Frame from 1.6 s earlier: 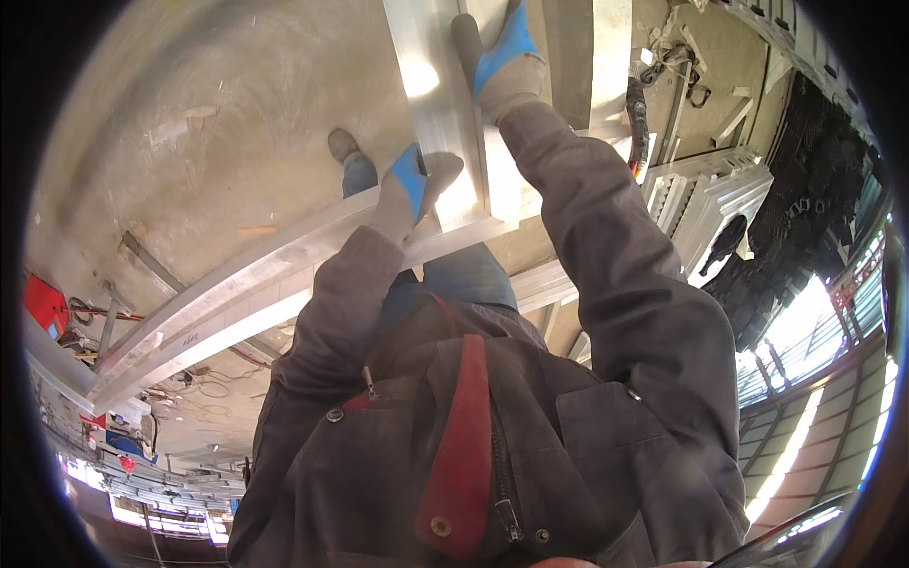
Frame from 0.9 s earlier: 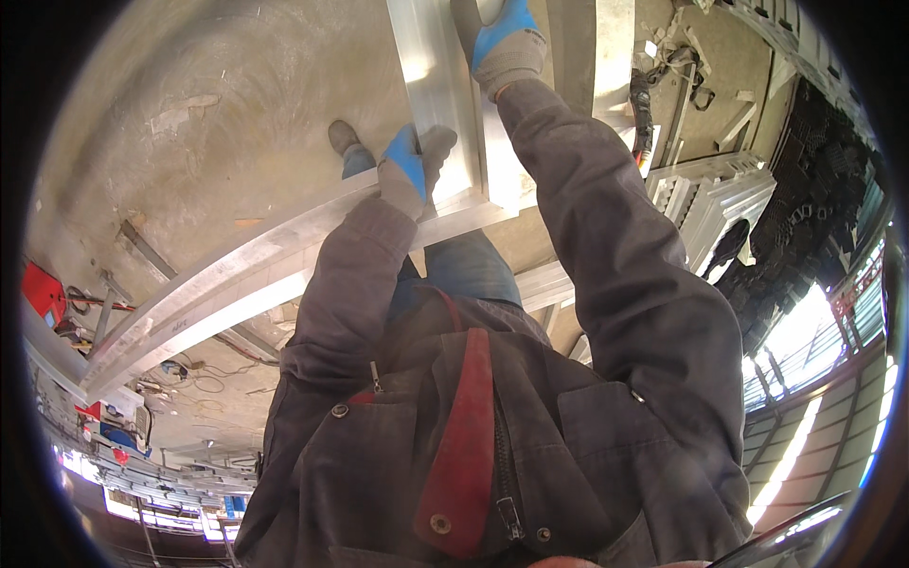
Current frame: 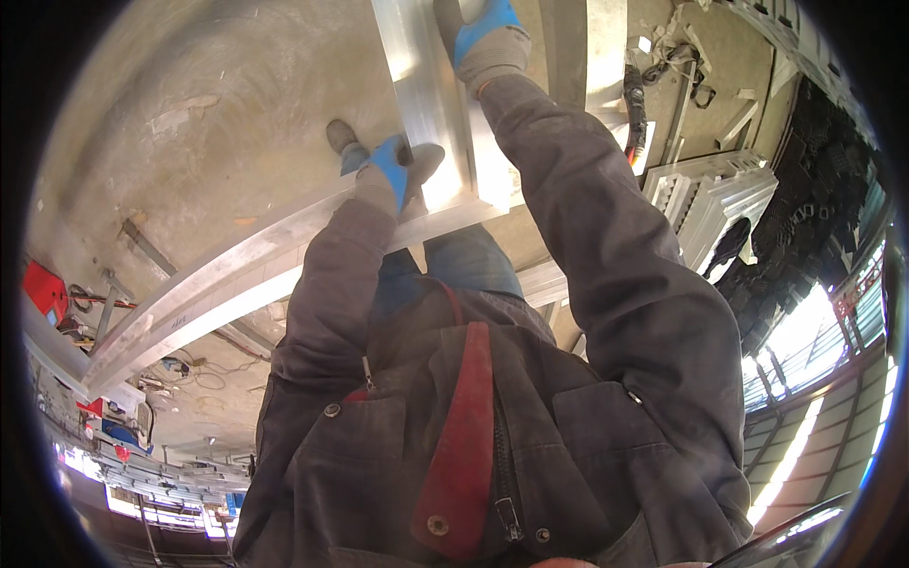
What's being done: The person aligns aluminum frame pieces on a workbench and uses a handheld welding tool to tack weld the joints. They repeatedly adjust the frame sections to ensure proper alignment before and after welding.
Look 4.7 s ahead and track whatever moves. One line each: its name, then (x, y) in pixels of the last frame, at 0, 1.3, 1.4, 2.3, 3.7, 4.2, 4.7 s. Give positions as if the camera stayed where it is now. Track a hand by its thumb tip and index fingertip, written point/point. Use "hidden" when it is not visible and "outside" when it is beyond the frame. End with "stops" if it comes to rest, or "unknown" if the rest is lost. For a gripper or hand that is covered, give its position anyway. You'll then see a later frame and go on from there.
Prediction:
aluminum crossbar tube: (413, 50) outside outside outside outside outside outside
left hand: (430, 154)/(410, 150) (435, 111)/(433, 112) (436, 112)/(446, 113) (431, 84)/(436, 76) unknown
right hand: outside (448, 12)/outside (449, 12)/outside (447, 14)/outside (439, 25)/(491, 2) (436, 22)/outside (427, 33)/(477, 10)

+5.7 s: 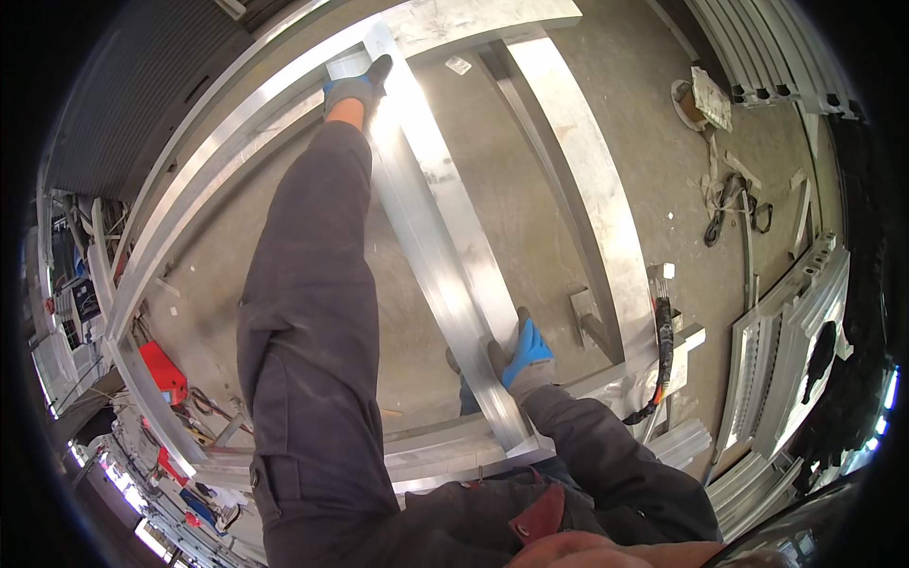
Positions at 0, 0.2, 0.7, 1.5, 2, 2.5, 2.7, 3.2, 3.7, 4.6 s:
aluminum crossbar tube: (422, 241) (427, 246) (441, 245) (473, 250) (495, 231) (506, 224) (499, 224) (504, 214) (497, 203) (503, 198)
left hand: (389, 62)/(360, 95) (379, 68)/(373, 89) (484, 345)/(492, 337) (506, 330)/(498, 329) (521, 323)/(518, 325) (527, 320)/(523, 324) (524, 325)/(516, 326) (520, 339)/(515, 323) (517, 344)/(509, 328) (518, 347)/(510, 329)
right hand: (493, 346)/(525, 310) (496, 346)/(526, 311) (496, 334)/(532, 299) (434, 229)/(491, 157) (416, 161)/(448, 100) (420, 145)/(449, 84) (390, 125)/(417, 51) (366, 75)/(373, 8) (371, 59)/(377, 7) (373, 41)/(386, 24)

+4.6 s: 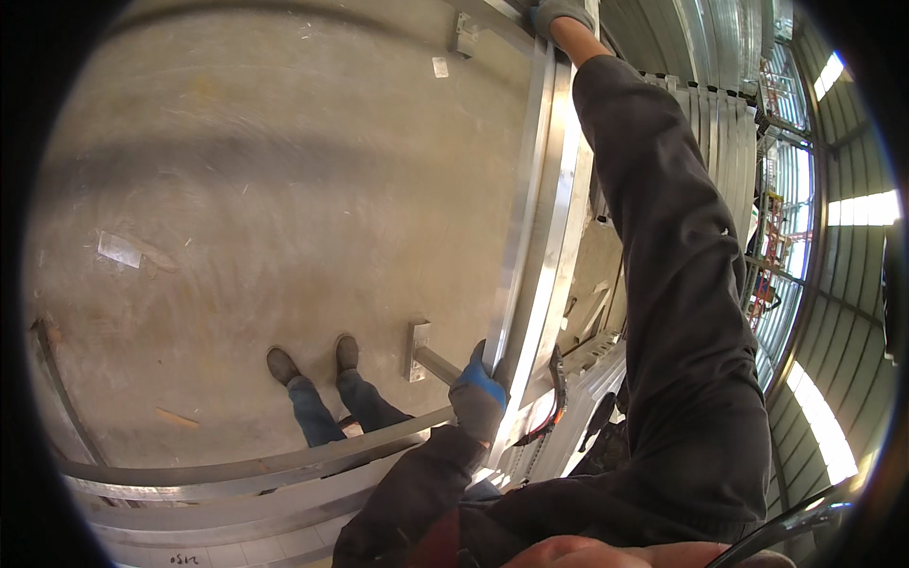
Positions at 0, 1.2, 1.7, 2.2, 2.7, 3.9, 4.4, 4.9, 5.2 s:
aluminum crossbar tube: (525, 220) (511, 224) (468, 291) (447, 339) (455, 355) (464, 357) (454, 357) (451, 350) (457, 350)
left hand: (505, 362)/(488, 343) (496, 355)/(478, 337) (406, 362)/(448, 357) (450, 401)/(435, 389) (367, 467)/(349, 412) (470, 412)/(446, 406) (469, 403)/(431, 385) (461, 402)/(435, 389) (469, 371)/(448, 360)
right hand: (532, 20)/(545, 20) (544, 231)/(557, 211) (501, 324)/(503, 313) (494, 320)/(494, 305) (491, 368)/(504, 340) (496, 369)/(499, 347) (497, 373)/(499, 351) (496, 370)/(498, 346) (494, 370)/(491, 347)

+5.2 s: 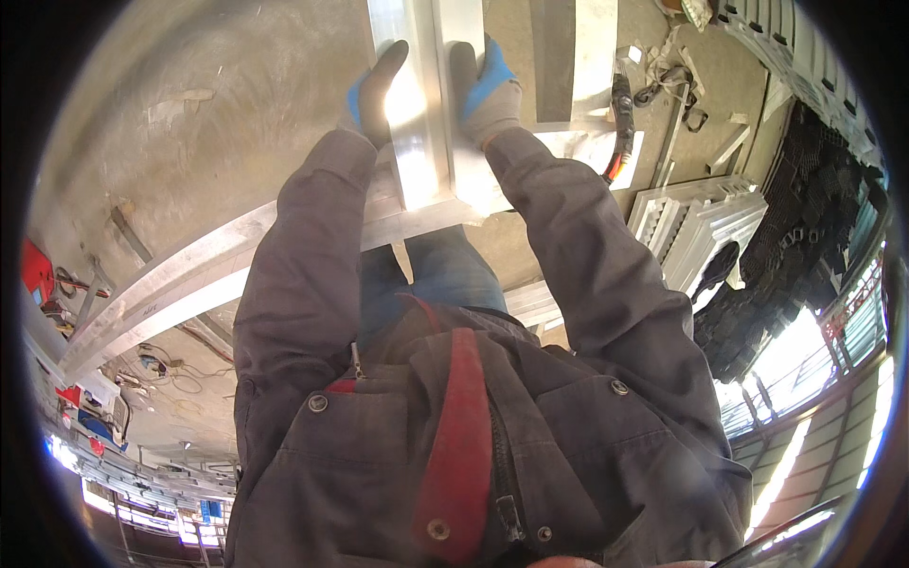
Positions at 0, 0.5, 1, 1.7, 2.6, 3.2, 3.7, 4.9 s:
aluminum crossbar tube: (396, 31) (397, 29) (399, 17) outside (400, 33) (402, 42) (397, 44) (404, 66)
left hand: (395, 44)/(413, 58) (409, 54)/(392, 68) (417, 78)/(401, 84) (427, 110)/(416, 99) (421, 98)/(430, 91) (431, 103)/(403, 99) (423, 103)/(411, 95) (402, 82)/(390, 90)
right hand: (454, 50)/(473, 37) (452, 61)/(477, 40) (453, 62)/(479, 50) (458, 58)/(486, 43) (459, 55)/(486, 41) (456, 51)/(478, 39) (455, 51)/(476, 36) (466, 40)/(451, 39)

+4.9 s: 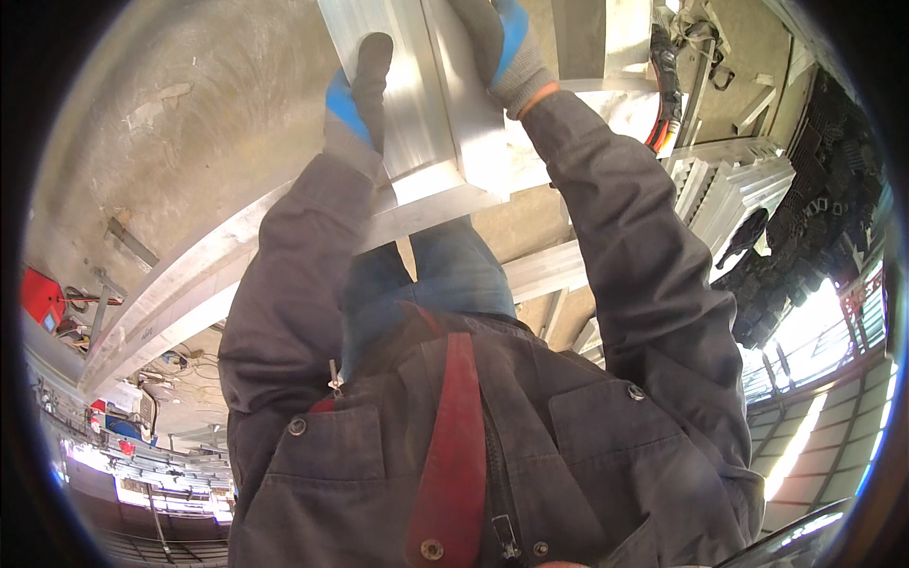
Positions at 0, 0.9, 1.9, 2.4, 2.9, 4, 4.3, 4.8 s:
aluminum crossbar tube: (384, 21) (386, 10) (401, 39) (404, 39) (402, 31) outside outside outside
left hand: (379, 41)/(373, 52) (378, 44)/(387, 47) (382, 54)/(375, 50) (383, 57)/(364, 44) (384, 58)/(374, 55) (376, 63)/(376, 65) (392, 59)/(374, 58) (402, 53)/(382, 51)
right hand: outside (484, 33)/(435, 37) (490, 17)/(436, 27) (488, 14)/(435, 21) (484, 22)/(436, 30) (465, 40)/(437, 61) (460, 41)/(437, 56) (470, 36)/(453, 53)

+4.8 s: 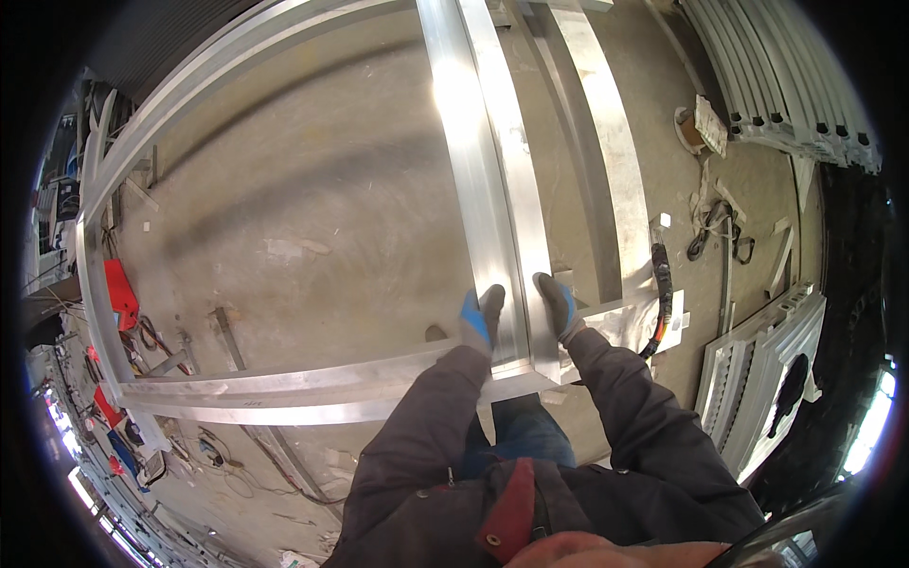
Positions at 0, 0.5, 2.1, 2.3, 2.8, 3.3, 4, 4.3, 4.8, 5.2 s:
aluminum crossbar tube: (473, 163) (474, 168) (497, 245) (497, 202) (484, 144) (485, 151) (483, 152) (481, 151) (475, 152) (474, 158)
left hand: (501, 288)/(486, 283) (489, 298)/(488, 295) (508, 331)/(490, 317) (511, 327)/(502, 324) (512, 329)/(497, 321) (509, 331)/(495, 326) (507, 333)/(501, 331) (509, 329)/(505, 325) (498, 332)/(492, 326) (498, 338)/(489, 328)
right hand: (539, 278)/(529, 289) (537, 285)/(529, 277) (485, 274)/(500, 231) (481, 274)/(505, 225) (453, 213)/(486, 158) (462, 130)/(469, 88) (448, 140)/(478, 97) (451, 141)/(481, 97) (437, 140)/(485, 95) (443, 140)/(483, 100)

